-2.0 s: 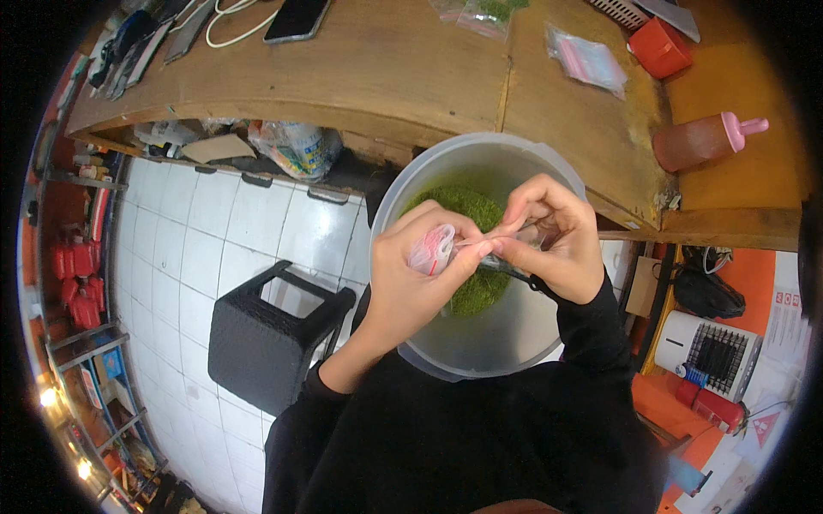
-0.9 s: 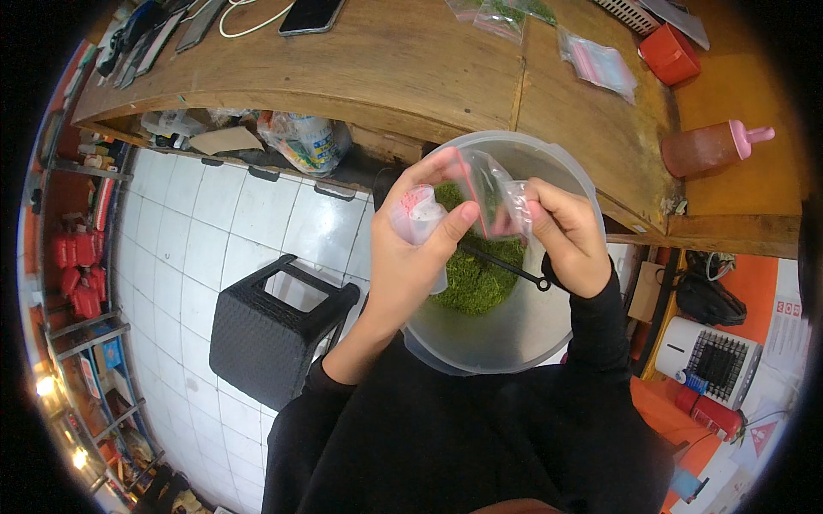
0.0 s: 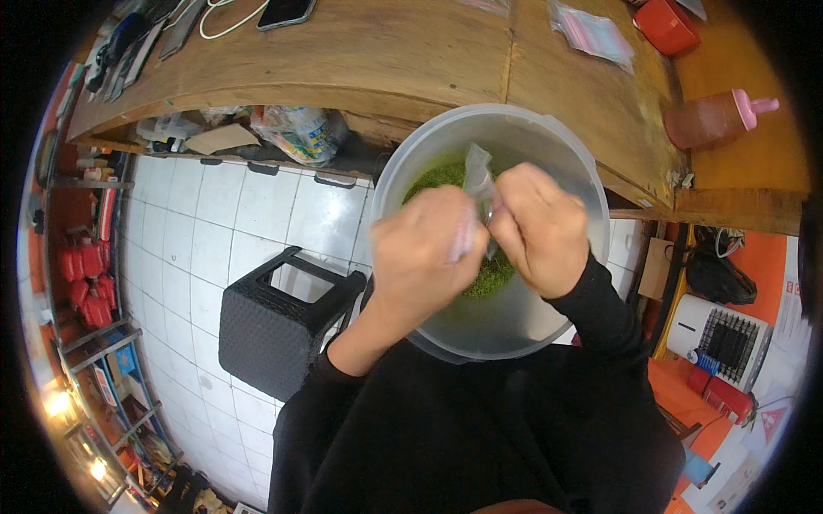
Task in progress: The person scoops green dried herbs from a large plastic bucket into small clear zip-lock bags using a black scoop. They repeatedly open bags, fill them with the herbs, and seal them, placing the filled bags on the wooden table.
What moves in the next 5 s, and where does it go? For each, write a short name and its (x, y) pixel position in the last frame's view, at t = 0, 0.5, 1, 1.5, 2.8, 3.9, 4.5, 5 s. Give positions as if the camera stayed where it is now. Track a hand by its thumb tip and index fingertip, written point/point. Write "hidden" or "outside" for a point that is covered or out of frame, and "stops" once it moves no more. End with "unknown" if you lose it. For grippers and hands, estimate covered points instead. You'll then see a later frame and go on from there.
bundle of empty zip-lock bags: (462, 239) (452, 238) (468, 230) (355, 215) (395, 217) (427, 232) (438, 232) (423, 213)
black plastic scoop: (516, 244) (516, 244) (516, 244) (466, 232) (542, 209) (464, 296) stops
small clear zip-lock bag: (480, 184) (510, 218) (491, 195) (396, 171) (450, 185) (499, 202) (505, 220) outside
left hand: (475, 215)/(465, 204) (496, 224)/(481, 213) (475, 215)/(496, 166) (437, 180)/(361, 122) (482, 212)/(429, 129) (495, 230)/(436, 147) (480, 217)/(473, 207) (459, 199)/(428, 171)
right hand: (492, 206)/(499, 193) (503, 203)/(495, 180) (514, 206)/(511, 188) (491, 240)/(499, 226) (570, 238)/(566, 225) (538, 225)/(541, 212) (516, 209)/(546, 180) (550, 125)/(564, 68)

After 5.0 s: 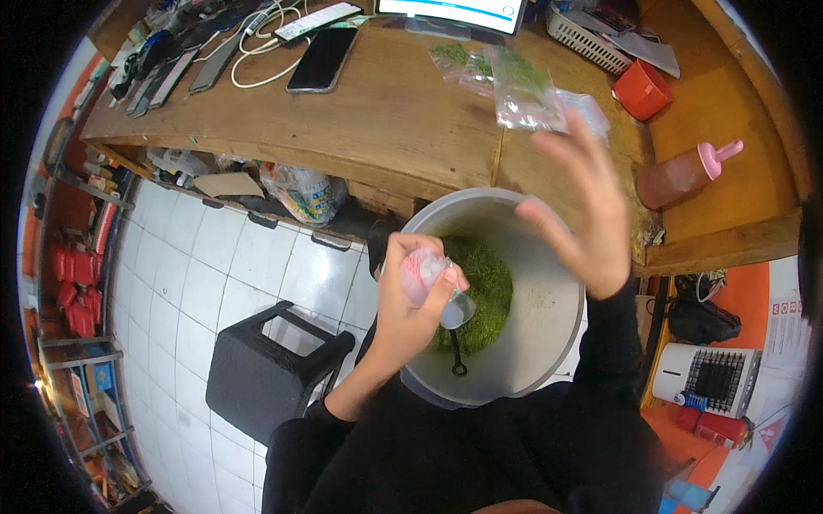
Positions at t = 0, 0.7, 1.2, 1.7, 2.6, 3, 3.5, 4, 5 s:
bundle of empty zip-lock bags: (427, 278) (422, 278) (432, 281) (451, 289) (437, 282) (429, 278) (373, 279) (385, 272) (451, 268)
black plastic scoop: (455, 342) (455, 342) (455, 342) (455, 342) (455, 342) (455, 342) (441, 274) (465, 348) (570, 260)
small clear zip-lock bag: (525, 93) (485, 81) (485, 81) hidden hidden hidden hidden hidden hidden
small clear zip-lock bag: hidden (489, 264) (465, 249) (470, 275) (481, 274) (461, 244) (405, 248) (421, 246) (480, 263)
left hand: (457, 268)/(433, 243) (467, 268)/(462, 263) (473, 284)/(456, 287) (462, 273)/(452, 278) (465, 266)/(468, 234) (468, 260)/(437, 216) (437, 274)/(378, 201) (477, 288)/(393, 196) (499, 292)/(472, 236)
right hand: (531, 208)/(544, 161) (514, 244)/(540, 241) (474, 283)/(477, 275) (474, 281)/(486, 274) (497, 281)/(494, 261) (491, 251)/(485, 228) (478, 290)/(469, 279) (492, 354)/(486, 346) (598, 293)/(595, 273)

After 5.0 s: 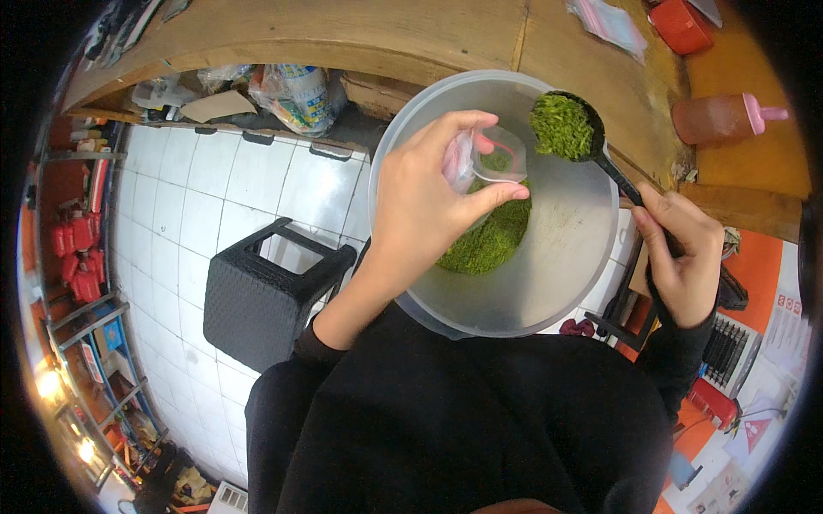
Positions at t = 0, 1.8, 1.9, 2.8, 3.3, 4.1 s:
bundle of empty zip-lock bags: (458, 161) (448, 200) (450, 196) (411, 169) (387, 164) (458, 190)
black plastic scoop: (610, 167) (488, 131) stops
small clear zip-lock bag: (496, 157) (532, 186) (533, 181) outside outside hidden
small clear zip-lock bag: hidden hidden hidden (512, 144) (520, 120) (493, 162)
left hand: (518, 196)/(486, 123) (500, 196)/(487, 181) (497, 193)/(482, 172) (479, 158)/(465, 163) (441, 149)/(422, 145) (485, 174)/(472, 178)
right hand: (638, 216)/(636, 190) (532, 179)/(540, 151) (536, 175)/(543, 146) (560, 123)/(559, 129) (590, 111)/(559, 110) (493, 176)/(499, 166)

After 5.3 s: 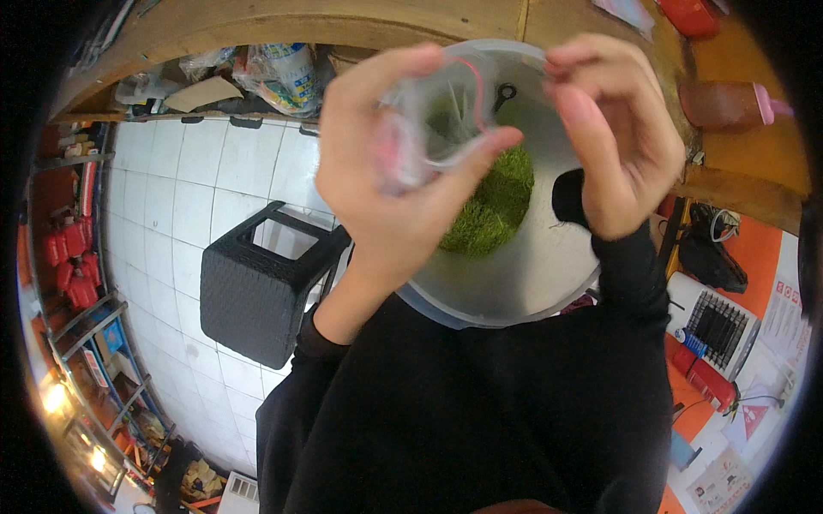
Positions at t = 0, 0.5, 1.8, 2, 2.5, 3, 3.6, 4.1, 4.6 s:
bundle of empty zip-lock bags: (396, 152) (348, 155) (464, 145) (468, 148) (450, 168) (444, 179) (410, 152) (411, 145) (444, 166)
black plastic scoop: (496, 103) (437, 156) (613, 148) (602, 143) (523, 121) (434, 108) stops
small clear zip-lock bag: (450, 109) (386, 111) (508, 135) (520, 135) (528, 132) (549, 173) outside outside hidden
small clear zip-lock bag: hidden hidden hidden hidden hidden hidden (494, 116) (538, 102) (482, 110)
left hand: (501, 141)/(422, 49) (413, 129)/(328, 59) (534, 180)/(501, 96) (535, 183)/(500, 90) (508, 149)/(491, 94) (506, 171)/(500, 163) (463, 129)/(429, 116) (485, 135)/(469, 114) (504, 170)/(488, 172)
right hand: (549, 109)/(559, 78) (455, 161)/(461, 153) (652, 201)/(644, 166) (655, 201)/(642, 151) (540, 164)/(552, 146) (529, 167)/(544, 124) (486, 158)/(488, 102) (534, 127)/(552, 123) (512, 155)/(527, 121)

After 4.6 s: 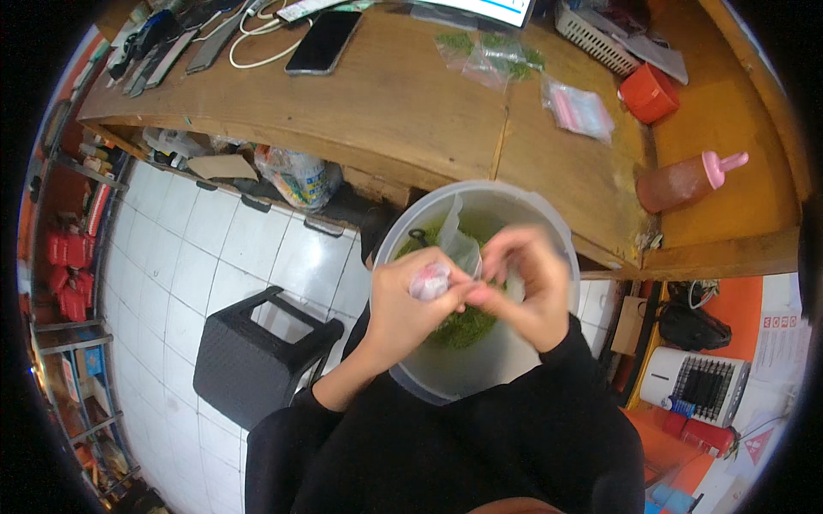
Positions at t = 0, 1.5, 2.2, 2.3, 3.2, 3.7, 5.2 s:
bundle of empty zip-lock bags: (430, 281) hidden (360, 274) (356, 275) (408, 274) (453, 272) (429, 289)
black plastic scoop: (424, 242) hidden hidden (422, 311) (513, 290) (557, 258) (432, 228)
small clear zip-lock bag: (458, 242) (475, 263) (397, 237) (393, 240) (448, 240) (487, 265) (494, 283)
left hand: (473, 285)/(462, 286) (474, 265)/(470, 232) (411, 257)/(353, 192) (405, 256)/(352, 198) (486, 270)/(434, 200) (494, 292)/(475, 232) (467, 281)/(467, 269)
right hand: (477, 275)/(488, 250) (485, 262)/(490, 241) (440, 286)/(448, 284) (445, 327)/(449, 324) (539, 306)/(537, 294) (597, 291)/(589, 259) (491, 274)/(500, 259)

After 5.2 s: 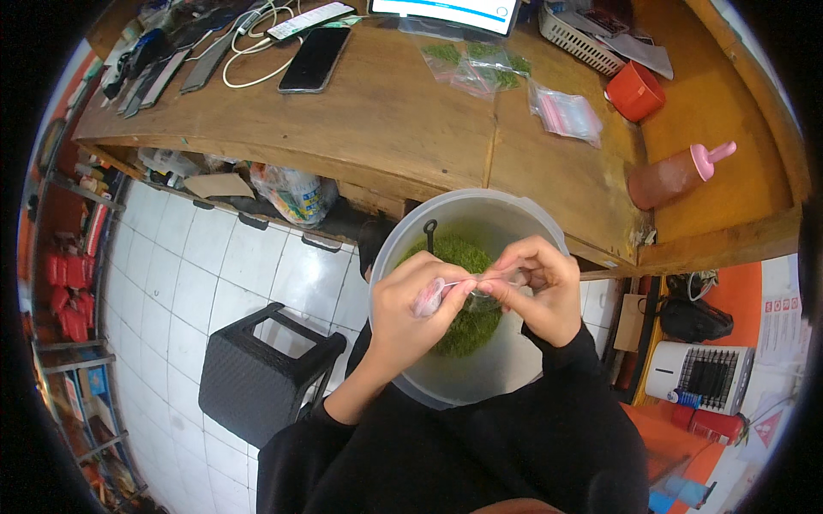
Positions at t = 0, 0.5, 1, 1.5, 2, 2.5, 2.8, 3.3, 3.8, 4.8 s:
bundle of empty zip-lock bags: (430, 297) (400, 279) (420, 283) (410, 279) (447, 296) (458, 307) (434, 291) (426, 295) (370, 297) (380, 294)
black plastic scoop: (430, 242) (430, 242) (430, 242) (430, 242) (430, 242) (430, 242) (430, 242) hidden hidden (462, 351)
small clear zip-lock bag: (491, 288) (466, 71) (466, 71) hidden hidden hidden hidden hidden hidden hidden
small clear zip-lock bag: hidden hidden (457, 288) (492, 246) (468, 279) (487, 285) (484, 292) (457, 261) (399, 273) (421, 270)
left hand: (466, 287)/(465, 276) (440, 267)/(411, 255) (474, 284)/(454, 259) (467, 280)/(455, 282) (465, 282)/(454, 286) (488, 303)/(481, 289) (454, 274)/(465, 259) (468, 268)/(438, 225) (433, 273)/(359, 216) (466, 279)/(398, 210)
right hand: (488, 279)/(497, 264) (454, 299)/(458, 241) (456, 311)/(467, 292) (512, 224)/(524, 214) (470, 283)/(478, 279) (488, 271)/(481, 259) (481, 299)/(481, 278) (491, 252)/(493, 231) (454, 275)/(454, 273) (493, 353)/(484, 347)

